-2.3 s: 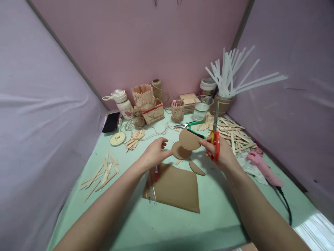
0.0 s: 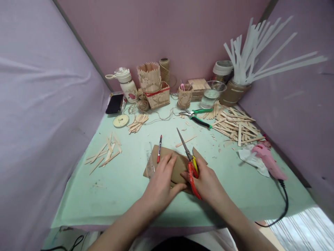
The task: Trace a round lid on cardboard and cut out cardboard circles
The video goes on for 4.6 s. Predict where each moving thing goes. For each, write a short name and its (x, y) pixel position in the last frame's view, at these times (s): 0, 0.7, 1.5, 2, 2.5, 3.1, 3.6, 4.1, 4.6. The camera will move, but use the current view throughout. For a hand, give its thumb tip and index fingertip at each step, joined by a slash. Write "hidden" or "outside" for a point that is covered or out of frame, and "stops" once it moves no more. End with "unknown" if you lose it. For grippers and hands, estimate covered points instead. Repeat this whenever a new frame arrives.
scissors with red and yellow handles: (190, 162) (218, 145) (215, 152) stops
left hand: (184, 181)/(178, 154) (181, 182)/(182, 154) (181, 184)/(178, 151) (168, 182)/(168, 166) (169, 182)/(165, 167) (169, 182)/(166, 168) (171, 182)/(166, 167) stops
right hand: (185, 171)/(191, 169) (219, 155)/(223, 157) (181, 179)/(177, 154) (181, 179)/(176, 158) stops

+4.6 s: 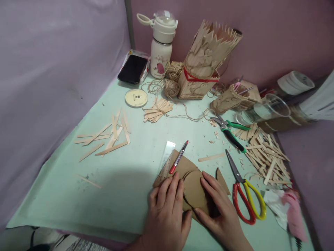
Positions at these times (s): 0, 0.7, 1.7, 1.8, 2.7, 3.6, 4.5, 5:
small cardboard disc with a flat edge: (194, 189) (193, 188) (193, 187) (193, 188) (197, 189) (199, 193) stops
left hand: (192, 209)/(185, 182) (193, 207)/(184, 181) (191, 205)/(182, 180) (192, 207)/(185, 182) (186, 204)/(194, 197) (191, 204)/(194, 198) (190, 205)/(193, 204) (190, 204)/(192, 199)
right hand: (196, 203)/(201, 178) (196, 203)/(201, 177) (196, 204)/(199, 176) (196, 204)/(199, 176) (207, 202)/(200, 178) (201, 205)/(201, 181) (196, 204)/(198, 177) (199, 209)/(208, 176)

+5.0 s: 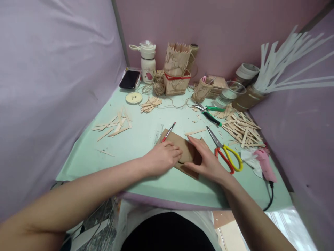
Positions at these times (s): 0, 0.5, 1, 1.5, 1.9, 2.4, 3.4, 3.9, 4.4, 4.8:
left hand: (178, 158)/(180, 158) (185, 165)/(185, 156) (186, 161)/(186, 155) (185, 160)/(186, 154) (185, 162)/(185, 155) (186, 161)/(186, 155) (187, 162)/(189, 152) (180, 155)/(188, 147) (181, 149)/(184, 149) (178, 157)/(184, 157)
right hand: (185, 162)/(187, 137) (185, 161)/(184, 139) (184, 161)/(184, 141) (187, 160)/(189, 134) (189, 156)/(179, 131) (182, 155)/(172, 131) (193, 157)/(192, 132) (198, 166)/(189, 153) (198, 167)/(189, 157) (198, 166)/(190, 157)

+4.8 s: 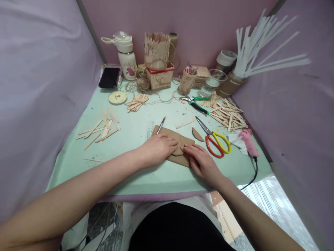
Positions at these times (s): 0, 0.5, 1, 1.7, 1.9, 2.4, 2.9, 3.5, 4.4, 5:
red marker pen: (161, 125) (161, 125) (165, 117) (196, 134) (195, 134) (195, 135) (194, 136) (195, 141) (204, 165) (216, 131)
left hand: (172, 151)/(178, 150) (173, 150)/(177, 147) (172, 149)/(177, 146) (170, 148)/(178, 147) (169, 147)/(178, 147) (171, 148)/(177, 147) (170, 148)/(178, 148) (170, 148)/(177, 147) (170, 149)/(177, 147) (178, 156)/(183, 134)
right hand: (192, 156)/(183, 149) (185, 124)/(179, 122) (170, 118)/(169, 119) (188, 132)/(188, 133) (188, 132)/(188, 133) (188, 132)/(187, 133) (187, 133)/(187, 134) (188, 137)/(187, 138) (195, 158)/(194, 159) (205, 128)/(206, 129)

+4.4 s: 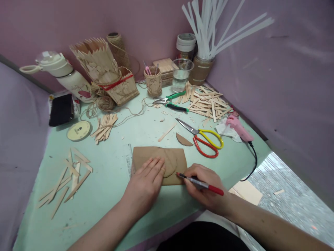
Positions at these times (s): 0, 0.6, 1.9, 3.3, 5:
scissors with red and yellow handles: (197, 132) (197, 132) (197, 132) (177, 172) (169, 178)
small cardboard disc with a flat edge: (165, 164) (166, 164) (135, 136) stops
larger cardboard circle: (169, 164) (169, 164) (165, 165) (138, 147) (143, 152)
red marker pen: (200, 183) (199, 139) (161, 129) stops
left hand: (157, 175)/(165, 168) (169, 180)/(166, 152) (164, 167)/(158, 154) (132, 154)/(128, 140) (138, 159)/(136, 146)
right hand: (187, 179)/(186, 183) (185, 142)/(186, 144) (180, 155)/(175, 148) (168, 173)/(165, 184) (163, 191)/(170, 195)

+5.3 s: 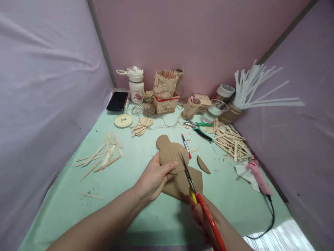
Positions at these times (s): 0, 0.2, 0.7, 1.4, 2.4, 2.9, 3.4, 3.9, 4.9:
scissors with red and yellow handles: (193, 190) (194, 190) (196, 193) (199, 197) (199, 199) (199, 203) (202, 209) (201, 207) (203, 211)
larger cardboard circle: (173, 158) (174, 158) (176, 161) (181, 172) (182, 174) (182, 178) (182, 184) stops
left hand: (181, 161)/(176, 151) (181, 161)/(177, 151) (183, 164)/(179, 153) (189, 171)/(186, 164) (190, 173)/(186, 166) (188, 169)/(186, 166) (191, 177)/(189, 175) (190, 174)/(189, 173) (188, 169)/(188, 177)
right hand: (194, 198)/(191, 213) (194, 200)/(193, 213) (189, 205)/(196, 215) (202, 209)/(195, 219) (191, 207)/(184, 213) (189, 210)/(196, 222) (205, 224)/(196, 234) (201, 215)/(197, 233) (198, 214)/(208, 233)

